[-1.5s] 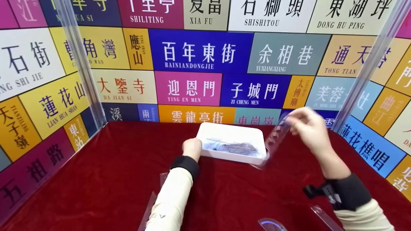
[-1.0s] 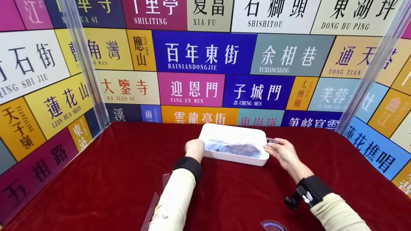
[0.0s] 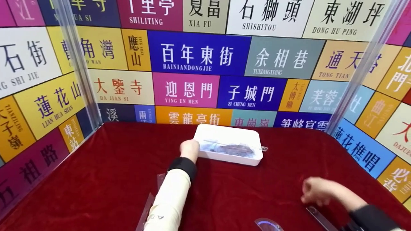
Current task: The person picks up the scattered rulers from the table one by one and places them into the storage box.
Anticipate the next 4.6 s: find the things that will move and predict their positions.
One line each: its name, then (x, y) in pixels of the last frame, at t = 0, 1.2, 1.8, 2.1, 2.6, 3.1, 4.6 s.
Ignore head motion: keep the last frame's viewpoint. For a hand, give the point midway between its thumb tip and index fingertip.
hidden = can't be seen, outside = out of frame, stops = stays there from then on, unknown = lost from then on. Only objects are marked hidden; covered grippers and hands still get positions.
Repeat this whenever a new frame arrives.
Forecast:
clear stencil ruler: (244, 148) (244, 148) (244, 148) (244, 148) (246, 149) (233, 149) hidden
clear straight ruler: (322, 219) (291, 170) (227, 147) (223, 149) hidden hidden hidden
right hand: (307, 193) (304, 147) (251, 140) (245, 141) (267, 144) (255, 144) (266, 210)

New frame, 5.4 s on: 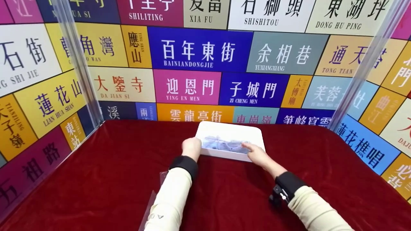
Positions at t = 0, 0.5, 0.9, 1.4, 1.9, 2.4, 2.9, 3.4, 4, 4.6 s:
clear straight ruler: (163, 180) (163, 180) (163, 180) (163, 180) (171, 196) (178, 195) (204, 168) (227, 144) hidden hidden
left hand: (201, 142) (201, 143) (199, 144) (167, 160) (169, 177) (167, 178) unknown
right hand: (250, 146) (255, 140) (260, 143) stops

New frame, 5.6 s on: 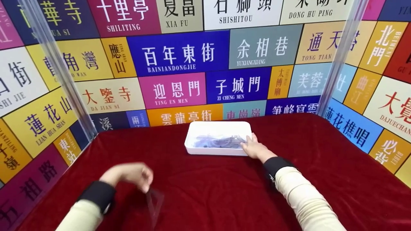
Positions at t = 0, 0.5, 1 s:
clear triangle ruler: (154, 205) (206, 141) (212, 141)
left hand: (152, 184) (198, 132) (206, 139)

